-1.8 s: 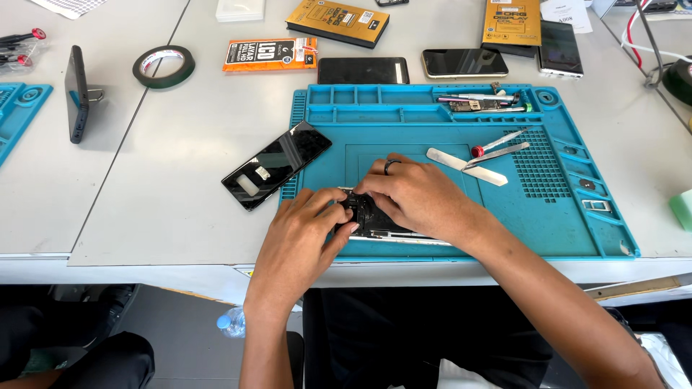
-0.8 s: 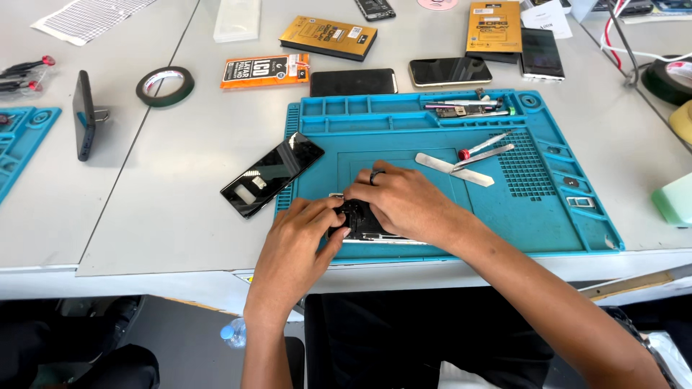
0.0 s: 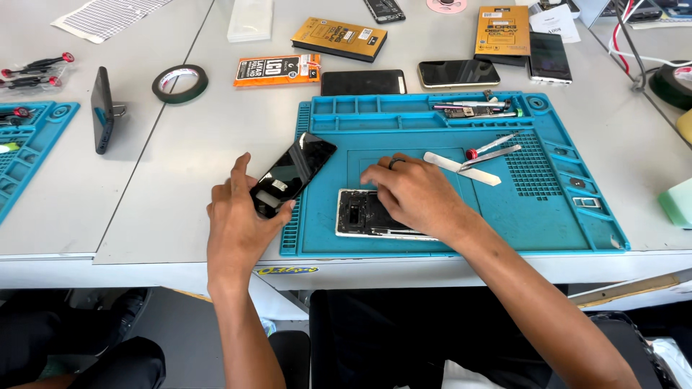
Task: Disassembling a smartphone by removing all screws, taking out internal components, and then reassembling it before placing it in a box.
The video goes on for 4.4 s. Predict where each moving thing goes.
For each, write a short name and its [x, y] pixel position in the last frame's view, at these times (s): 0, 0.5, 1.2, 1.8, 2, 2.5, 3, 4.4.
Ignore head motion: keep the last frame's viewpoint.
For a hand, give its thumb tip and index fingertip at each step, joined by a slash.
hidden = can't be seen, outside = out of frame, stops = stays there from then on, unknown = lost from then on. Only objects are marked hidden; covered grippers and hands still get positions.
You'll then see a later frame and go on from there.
glossy black phone back cover: [292, 174] [302, 175] [298, 185] [344, 226] [377, 218] [387, 211] stops
left hand: [288, 209]/[247, 160] [281, 207]/[274, 180] [304, 227]/[284, 220] [314, 274]/[299, 255] [346, 257]/[331, 233] [357, 240]/[361, 198] [348, 240]/[352, 193] [354, 238]/[363, 187]
right hand: [384, 186]/[366, 181] [378, 184]/[367, 184] [380, 182]/[369, 181] [372, 246]/[345, 198] [397, 247]/[375, 208] [400, 240]/[386, 206] [402, 243]/[393, 216] [403, 244]/[391, 180]

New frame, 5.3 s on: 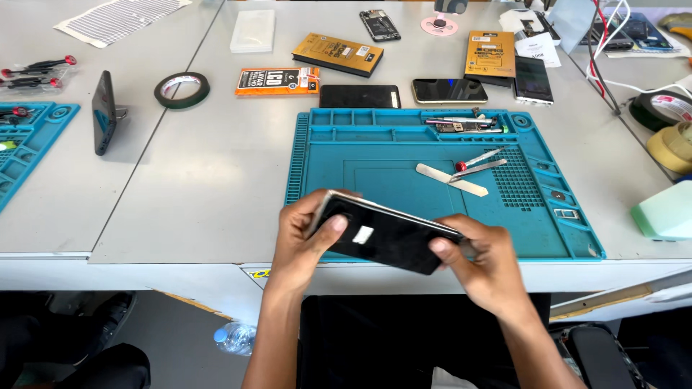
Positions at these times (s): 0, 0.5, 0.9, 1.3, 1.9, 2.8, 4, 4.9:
glossy black phone back cover: [385, 234] [313, 217] [322, 224] [319, 218] [324, 232] [305, 218] [385, 211] [336, 193]
opened smartphone body with silver frame: [385, 230] [313, 220] [323, 226] [319, 220] [326, 236] [305, 224] [385, 220] [353, 206]
gold and black flip-lid box: [337, 54] [337, 54] [329, 55] [331, 50] [330, 199] [314, 164] [263, 156] [327, 161]
left hand: [342, 217]/[350, 201] [309, 227]/[312, 184] [321, 221]/[327, 193] [328, 209]/[325, 189] [340, 207]/[317, 160] [299, 197]/[299, 186] [277, 207]/[265, 194] [339, 199]/[326, 186]
right hand: [435, 242]/[427, 238] [381, 105]/[383, 98] [343, 76]/[359, 40] [349, 65]/[354, 47] [381, 237]/[352, 198] [399, 240]/[412, 213] [441, 232]/[453, 189] [396, 179]/[378, 160]

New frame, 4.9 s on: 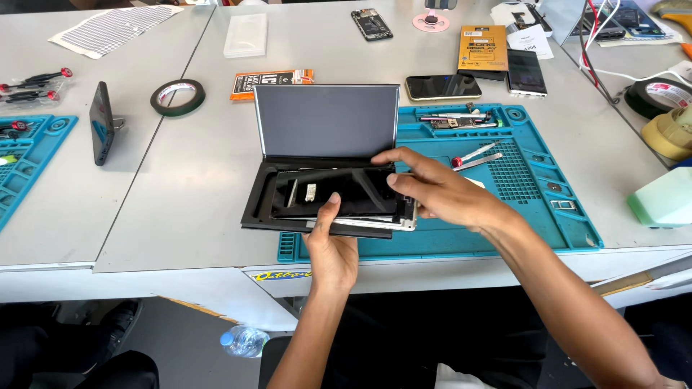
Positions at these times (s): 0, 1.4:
gold and black flip-lid box: [324, 162] [344, 161]
left hand: [338, 199]/[324, 187] [378, 208]/[349, 183]
right hand: [392, 178]/[375, 160] [390, 206]/[402, 157]

